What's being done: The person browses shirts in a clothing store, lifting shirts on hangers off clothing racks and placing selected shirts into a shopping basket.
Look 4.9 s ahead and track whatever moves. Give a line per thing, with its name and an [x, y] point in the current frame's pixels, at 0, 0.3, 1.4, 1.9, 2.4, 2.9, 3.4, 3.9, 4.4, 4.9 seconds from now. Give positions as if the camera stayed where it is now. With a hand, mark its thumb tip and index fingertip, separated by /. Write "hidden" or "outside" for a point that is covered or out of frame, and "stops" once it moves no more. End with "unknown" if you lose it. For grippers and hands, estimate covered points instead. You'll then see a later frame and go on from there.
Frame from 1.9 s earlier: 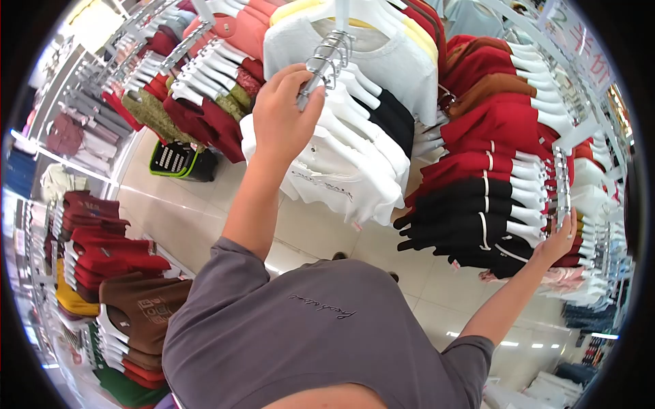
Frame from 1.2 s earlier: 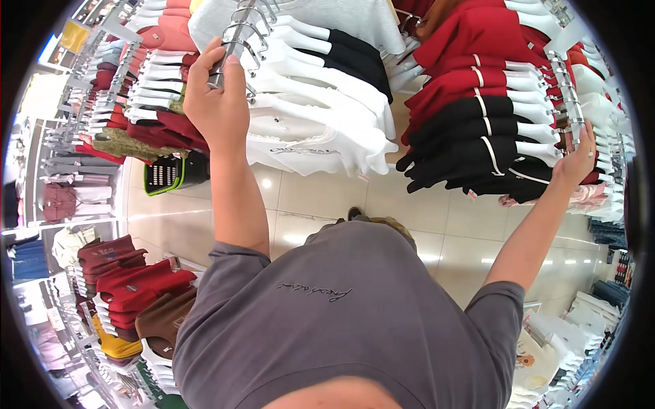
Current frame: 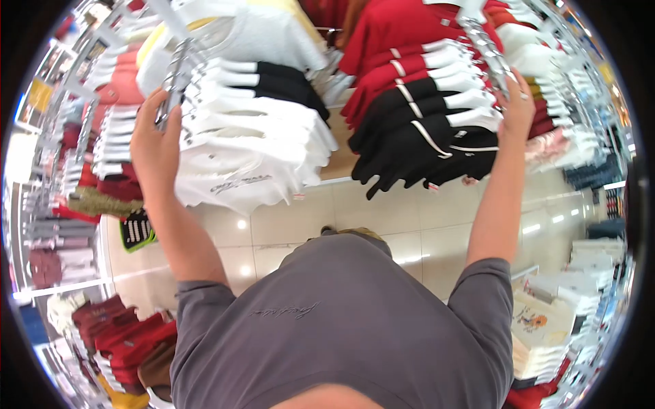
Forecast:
left hand: [177, 108]/[166, 93] [175, 107]/[168, 83] [169, 116]/[165, 93] [170, 116]/[164, 94] [169, 117]/[164, 96] [167, 120]/[162, 98] [165, 117]/[163, 93] [177, 115]/[166, 94] [169, 118]/[164, 98] [117, 168]/[114, 169]

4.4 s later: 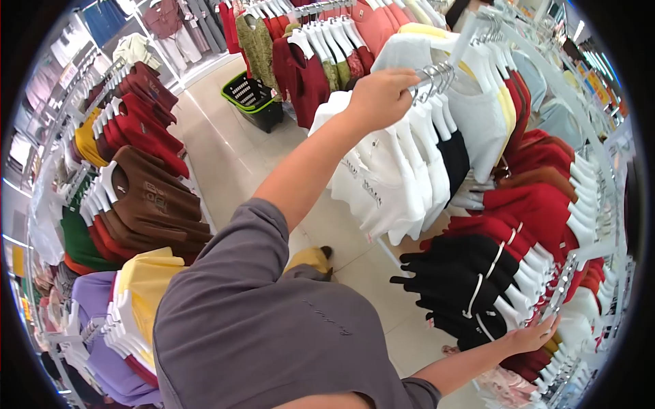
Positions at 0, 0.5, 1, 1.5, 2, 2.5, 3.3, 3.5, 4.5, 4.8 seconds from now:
maroon shirt on white hanger: [300, 80] [292, 66] [294, 69] [279, 58] [414, 367] [407, 399] [474, 390] [483, 388] outside outside
pink floral shirt on white hanger: [507, 388] [507, 388] [507, 388] [507, 388] [507, 388] [507, 388] [507, 388] [507, 388] [514, 393] outside
left hand: [407, 92]/[418, 80] [316, 52]/[312, 49] [307, 42]/[309, 43] [207, 17]/outside outside/[439, 403] outside outside outside outside outside
right hand: [555, 318]/[559, 315] [556, 321]/[560, 319] [556, 329]/[559, 326] [548, 337]/[553, 339] [432, 382]/[439, 382] outside/[377, 407] outside outside outside outside

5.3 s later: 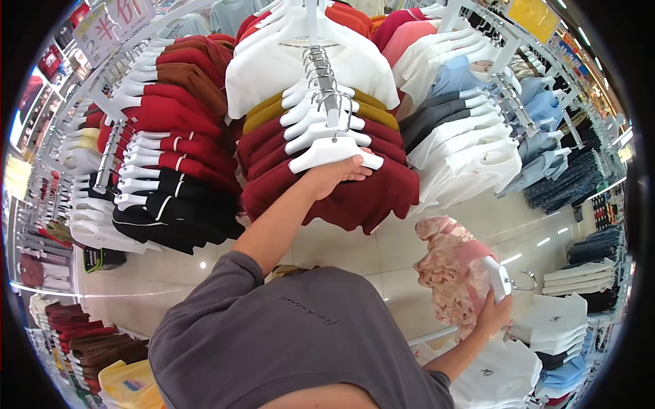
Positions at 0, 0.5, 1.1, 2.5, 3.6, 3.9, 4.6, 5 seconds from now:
pink floral shirt on white hanger: [457, 274] [411, 265] [309, 266] [189, 312] [113, 299] [104, 306] [79, 300] [75, 292]
left hand: [363, 160]/[371, 154] [342, 178]/[349, 172] [336, 271]/[358, 264] [182, 352]/[183, 349] [98, 316]/[91, 314] [91, 321]/[88, 320] [68, 310]/[65, 311] [63, 301]/[61, 301]
right hand: [494, 292]/[504, 291] [447, 279]/[457, 272] [357, 273]/[367, 266] [159, 304]/[159, 293] [92, 297]/[94, 292] [86, 300]/[88, 294] [65, 285]/[66, 282] [64, 277]/[65, 274]

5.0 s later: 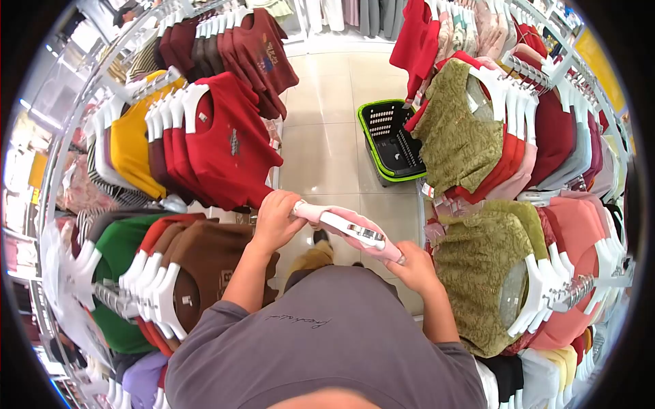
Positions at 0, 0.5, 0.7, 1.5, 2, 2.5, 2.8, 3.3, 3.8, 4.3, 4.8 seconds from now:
pink floral shirt on white hanger: [343, 231] [338, 131] [328, 102] [350, 46] [382, 32] [366, 0] outside [393, 2] [417, 15] stops
bright red top on white hanger: [414, 46] [414, 46] [414, 46] [414, 46] [414, 46] [424, 42] [424, 37] [423, 84] [392, 100] [397, 118] [389, 147]
left hand: [305, 216]/[300, 200] [304, 110]/[304, 91] [311, 86]/[310, 67] [346, 37]/[349, 22] [375, 19]/[380, 7] outside outside outside [429, 3]/outside [418, 8]/outside [435, 46]/[448, 42]
right hand: [388, 263]/[394, 251] [362, 152]/[371, 152] [354, 123]/[362, 124] [374, 58]/[378, 62] [410, 37]/[414, 40] [428, 12]/[440, 14] [428, 5]/[438, 11] [414, 35]/[422, 44] [384, 41]/[393, 50] [390, 69]/[398, 83] [372, 103]/[375, 112]

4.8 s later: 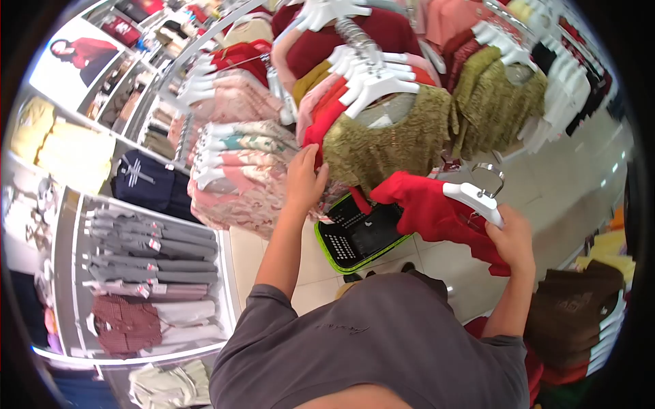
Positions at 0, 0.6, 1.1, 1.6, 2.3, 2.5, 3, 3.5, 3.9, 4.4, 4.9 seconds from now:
bright red top on white hanger: [445, 217] [483, 237] [483, 224] [484, 207] [405, 144] [399, 143] [397, 143] [388, 149] [381, 155] [382, 159] [388, 148]
olive green patterned top on white hanger: [387, 138] [408, 135] [392, 150] [341, 213] [326, 241] [326, 248] [342, 250] [342, 257] [324, 262] stops
left hand: [326, 166]/[316, 146] [374, 118]/[360, 115] [362, 127]/[353, 120] [297, 210]/[298, 202] [272, 264]/[271, 256] [279, 268]/[278, 260] [299, 268]/[300, 263] [300, 272]/[300, 265] [286, 277]/[286, 273] [280, 267]/[280, 264] [283, 265]/[284, 261]
right hand: [493, 224]/[499, 218] [533, 262]/[538, 260] [535, 242]/[542, 240] [528, 195]/[535, 188] [422, 90]/[423, 81] [415, 91]/[417, 82] [401, 86]/[404, 74] [343, 136]/[336, 124] [339, 144]/[327, 133] [339, 146]/[326, 131] [348, 168]/[338, 148]

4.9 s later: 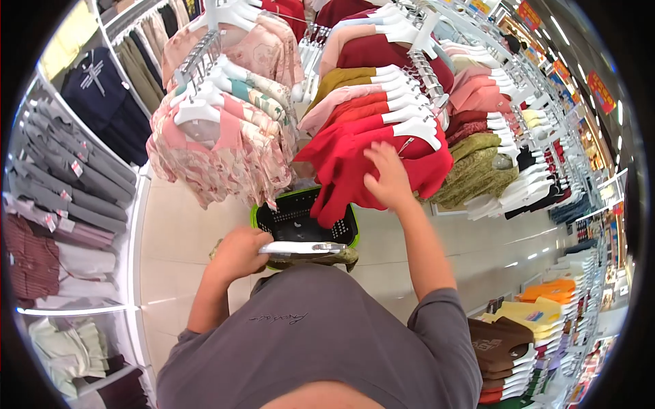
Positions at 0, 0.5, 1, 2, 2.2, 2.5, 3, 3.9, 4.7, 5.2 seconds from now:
olive green patterned top on white hanger: [297, 256] [318, 258] [354, 258] [473, 279] [476, 278] [477, 274] [492, 230] [515, 172] stops
left hand: [267, 254]/[267, 248] [295, 249]/[297, 243] [338, 248]/[341, 240] [476, 270]/[476, 262] [476, 266]/[476, 258] [479, 259]/[478, 251] [493, 210]/[488, 205] [513, 164]/[507, 159] [510, 167]/[505, 159] [527, 133]/[531, 128]
right hand: [369, 178]/[367, 155] [348, 241]/[343, 245] [392, 255]/[382, 261] [488, 292]/[481, 291] [492, 293]/[487, 291] [497, 292]/[490, 291] [512, 247]/[505, 247] [528, 171]/[525, 171] [521, 155]/[515, 156] [521, 154]/[516, 155]

